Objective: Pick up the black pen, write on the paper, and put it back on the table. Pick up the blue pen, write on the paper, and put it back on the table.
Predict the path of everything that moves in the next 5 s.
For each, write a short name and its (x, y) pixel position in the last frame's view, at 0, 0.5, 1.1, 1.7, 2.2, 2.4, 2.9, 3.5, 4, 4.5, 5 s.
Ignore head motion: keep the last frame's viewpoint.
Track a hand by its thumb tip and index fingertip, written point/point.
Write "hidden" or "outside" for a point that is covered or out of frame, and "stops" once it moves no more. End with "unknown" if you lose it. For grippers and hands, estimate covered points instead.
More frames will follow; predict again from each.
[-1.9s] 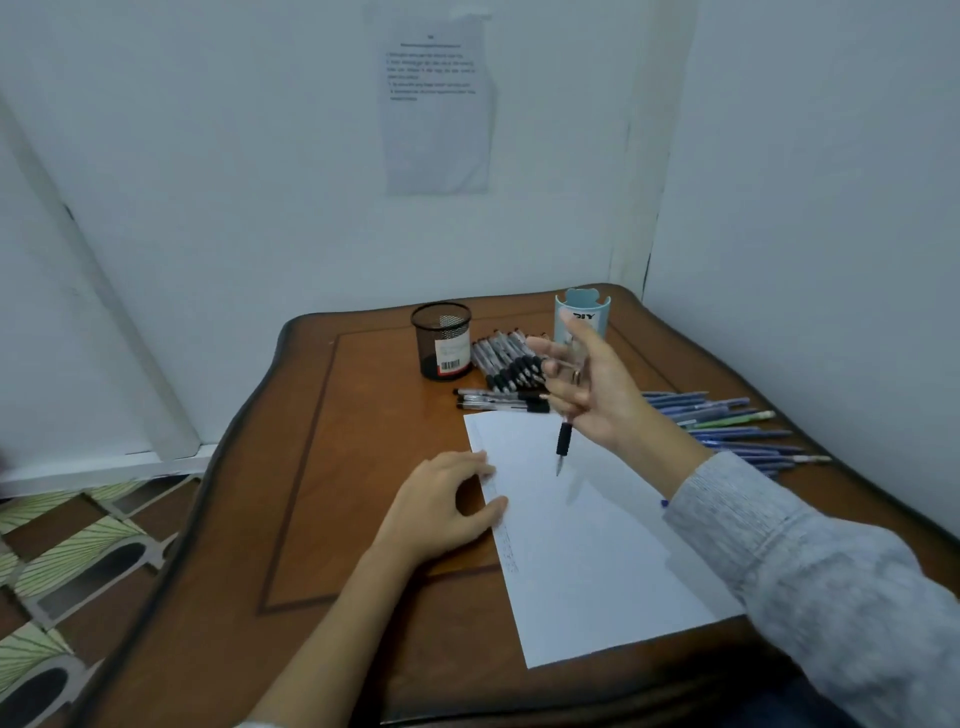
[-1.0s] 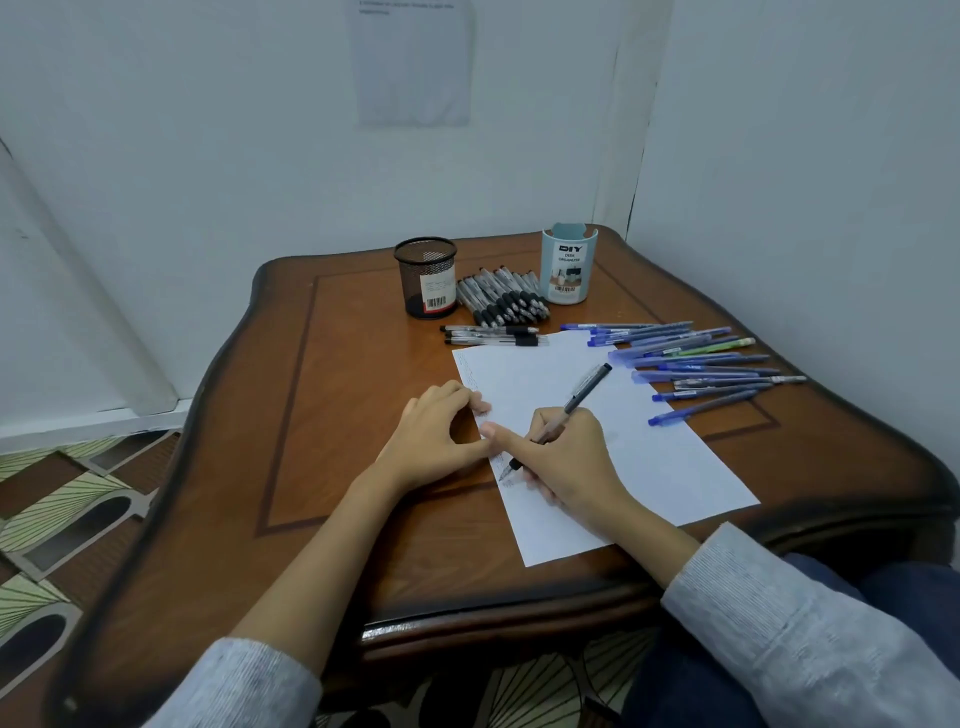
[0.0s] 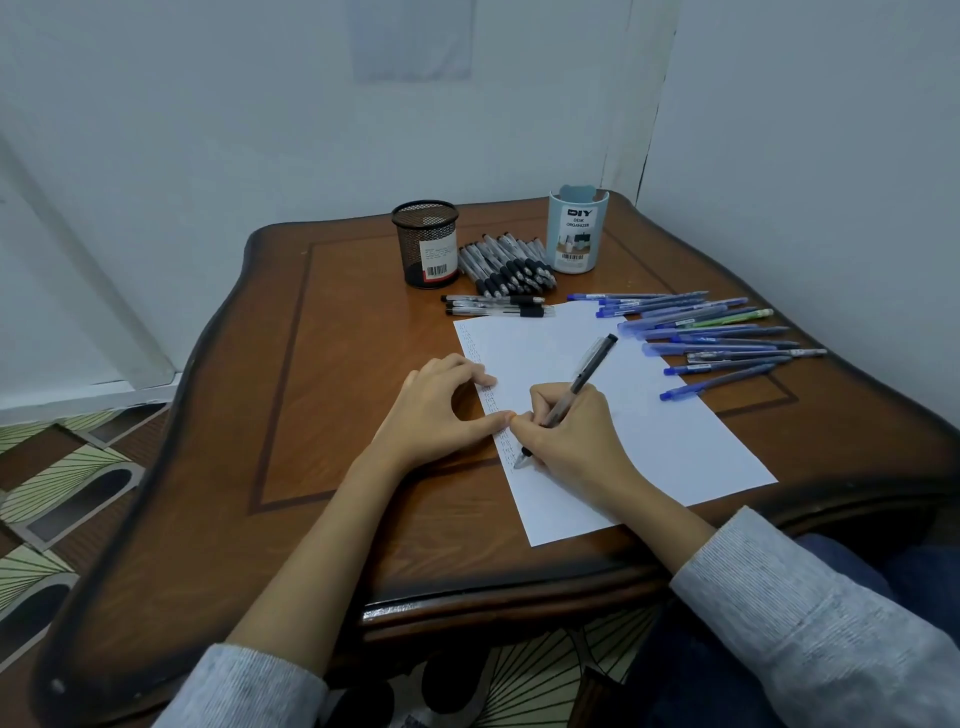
black pen with clear barrel: (569, 399) (575, 396) (592, 386) (573, 404) (557, 394) (550, 346) (525, 267) (506, 259) hidden hidden hidden
blue ballpoint pen: (717, 381) (717, 381) (717, 381) (717, 381) (717, 381) (717, 381) (717, 381) (717, 381) (717, 381) (717, 381) (695, 383)
left hand: (510, 411)/(498, 381) (510, 411)/(499, 380) (500, 394)/(496, 380) (454, 378)/(475, 368) (457, 373)/(478, 360) (473, 353)/(479, 356) (488, 352)/(484, 327) (491, 351)/(485, 321) (507, 361)/(493, 330) (551, 390)/(536, 364) (565, 400)/(544, 360)
right hand: (513, 409)/(544, 433) (516, 408)/(546, 433) (531, 386)/(551, 414) (557, 350)/(536, 356) (553, 374)/(520, 367) (540, 334)/(529, 340) (529, 273)/(528, 265) (507, 245)/(504, 242) (589, 355)/(570, 354) (592, 413)/(577, 371) (697, 373)/(674, 361)

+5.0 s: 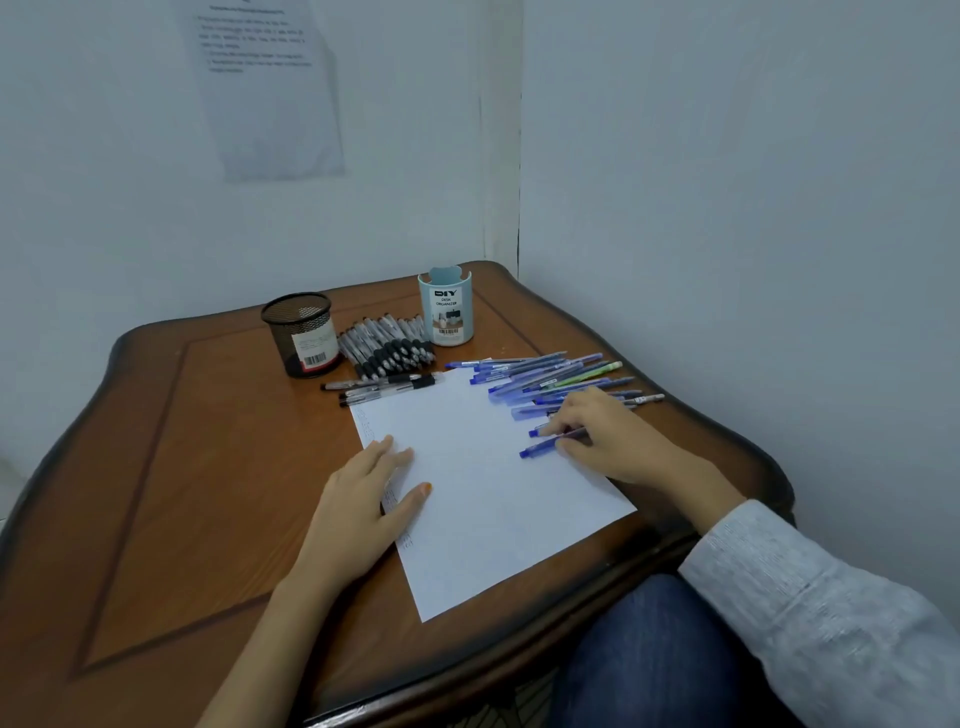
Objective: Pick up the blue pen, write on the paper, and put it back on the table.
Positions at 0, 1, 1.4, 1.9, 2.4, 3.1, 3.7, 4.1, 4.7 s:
blue ballpoint pen: (564, 438) (529, 477) (493, 433) (458, 472) (457, 471) (456, 474) (464, 471) (464, 472) (481, 455)
left hand: (428, 483)/(415, 441) (401, 483)/(409, 474) (399, 481)/(408, 469) (396, 494)/(404, 467) (394, 495)/(401, 475) stops
right hand: (552, 435)/(534, 425) (453, 502)/(482, 505) (470, 377)/(425, 459) (401, 449)/(424, 491) (375, 477)/(417, 514) (405, 491)/(426, 515) (410, 488)/(428, 512) (412, 488)/(429, 509) (423, 436)/(425, 468)

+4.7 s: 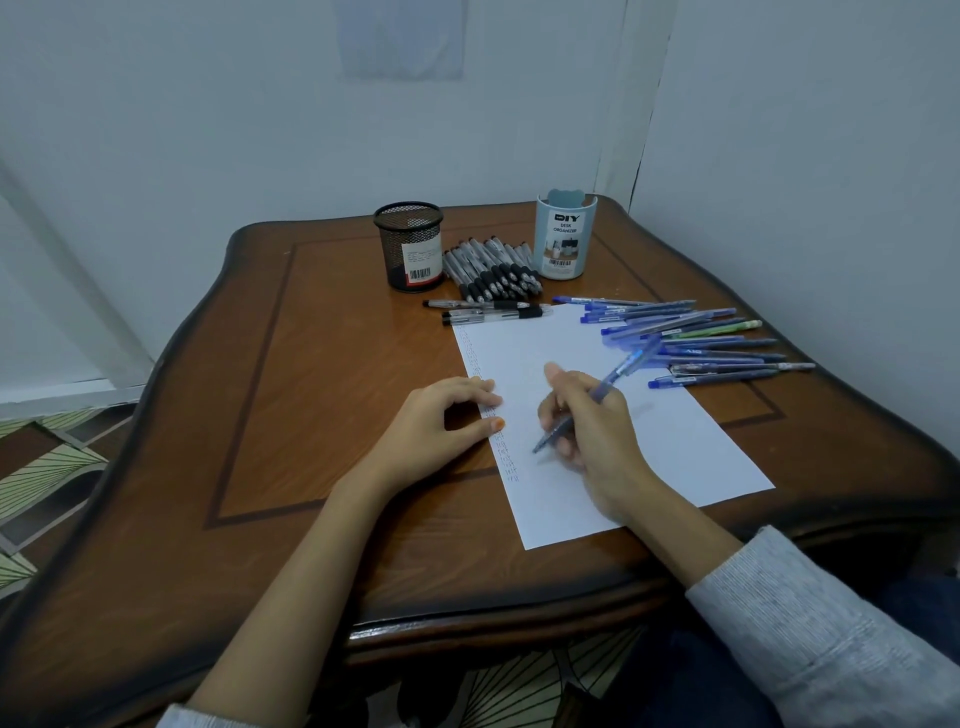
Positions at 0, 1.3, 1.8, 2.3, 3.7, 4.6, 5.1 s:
blue ballpoint pen: (597, 395) (583, 358) (587, 332) stops
blue ballpoint pen: (603, 300) (603, 300) (603, 300) (600, 300) (618, 328) (571, 410) (564, 415)
left hand: (499, 421)/(502, 398) (510, 388)/(492, 359) (506, 383)/(493, 356) (506, 381)/(493, 357) (505, 398)/(501, 371) (507, 425)/(502, 373) (508, 425)/(503, 372)
right hand: (545, 363)/(543, 397) (578, 344)/(577, 331) (579, 331)/(591, 341) (589, 294)/(588, 290) (580, 272)/(537, 342) (495, 410)/(542, 447) (508, 423)/(540, 452)

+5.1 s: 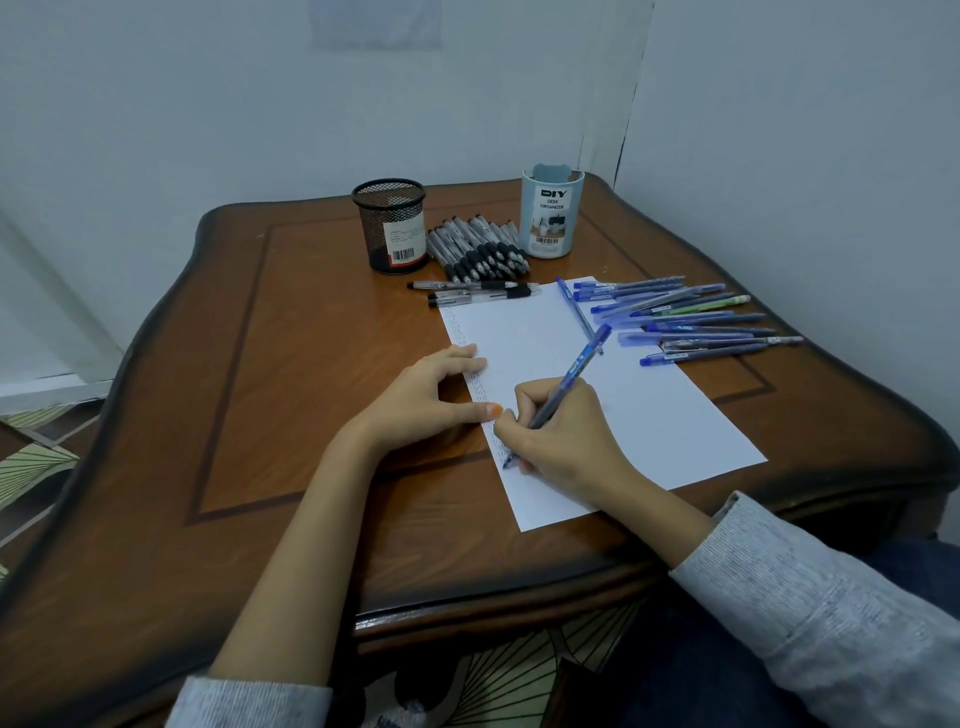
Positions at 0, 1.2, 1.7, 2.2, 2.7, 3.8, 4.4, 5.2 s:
blue ballpoint pen: (558, 395) (566, 392) (591, 374) (550, 394) (583, 360) (561, 316) stops
blue ballpoint pen: (630, 282) (630, 282) (630, 282) (630, 282) (630, 282) (630, 282) (620, 272) (604, 269)
left hand: (499, 407)/(493, 354) (499, 408)/(492, 354) (498, 399)/(491, 357) (503, 387)/(488, 359) (494, 371)/(488, 359) stops
right hand: (500, 404)/(534, 433) (510, 405)/(537, 433) (530, 354)/(543, 397) (526, 344)/(525, 332) (569, 326)/(554, 325) (599, 269)/(596, 264) (596, 287)/(587, 279) (511, 295)/(550, 304)

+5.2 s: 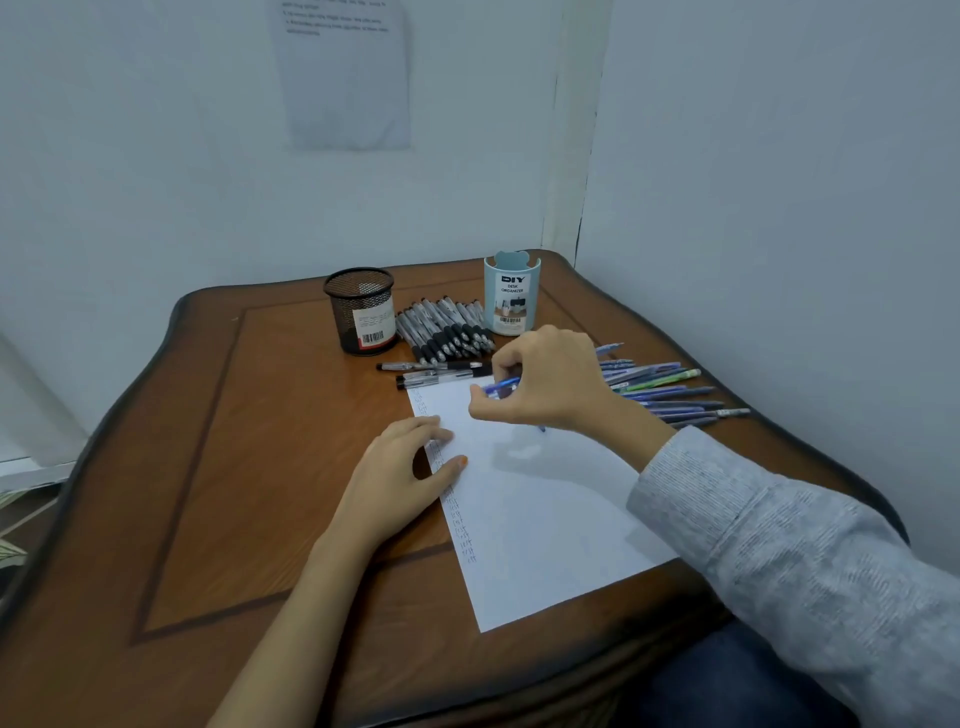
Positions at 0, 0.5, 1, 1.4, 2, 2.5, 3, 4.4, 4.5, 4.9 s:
blue ballpoint pen: (549, 369) (526, 425) (519, 491) (518, 496) (517, 493) (524, 489) (537, 480) (531, 401) (541, 382) (529, 385)
right hand: (469, 387)/(509, 392) (489, 367)/(462, 451) (453, 485)/(496, 523) (473, 498)/(496, 530) (472, 503)/(494, 530) (478, 497)/(503, 526) (482, 485)/(508, 512) (528, 393)/(520, 391) (534, 380)/(531, 380) (523, 381)/(529, 382)

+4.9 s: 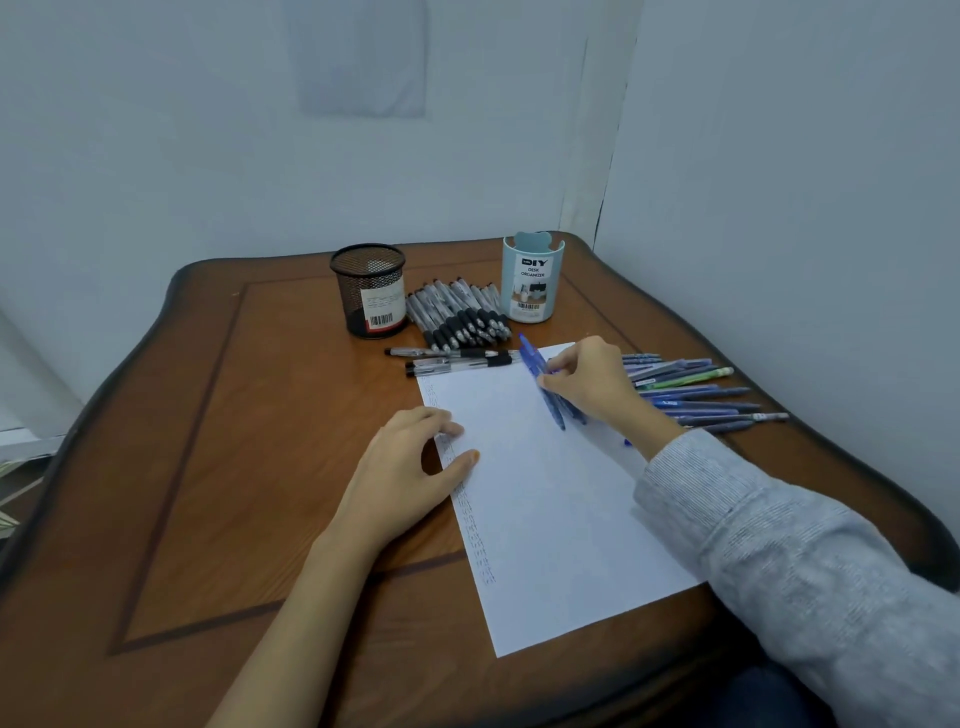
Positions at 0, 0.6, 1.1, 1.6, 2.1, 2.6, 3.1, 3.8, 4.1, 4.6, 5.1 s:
blue ballpoint pen: (604, 365) (600, 360) (589, 320) (575, 404) (586, 450) (565, 500) (553, 504) (557, 505) (559, 504) (560, 499) (563, 491)
right hand: (542, 373)/(548, 374) (585, 352)/(577, 345) (566, 318)/(561, 320) (498, 424)/(550, 433) (573, 367)/(500, 464) (469, 481)/(526, 527) (499, 507)/(521, 542) (502, 510)/(531, 545) (503, 509)/(532, 544) (506, 506)/(529, 540) (555, 426)/(524, 448)

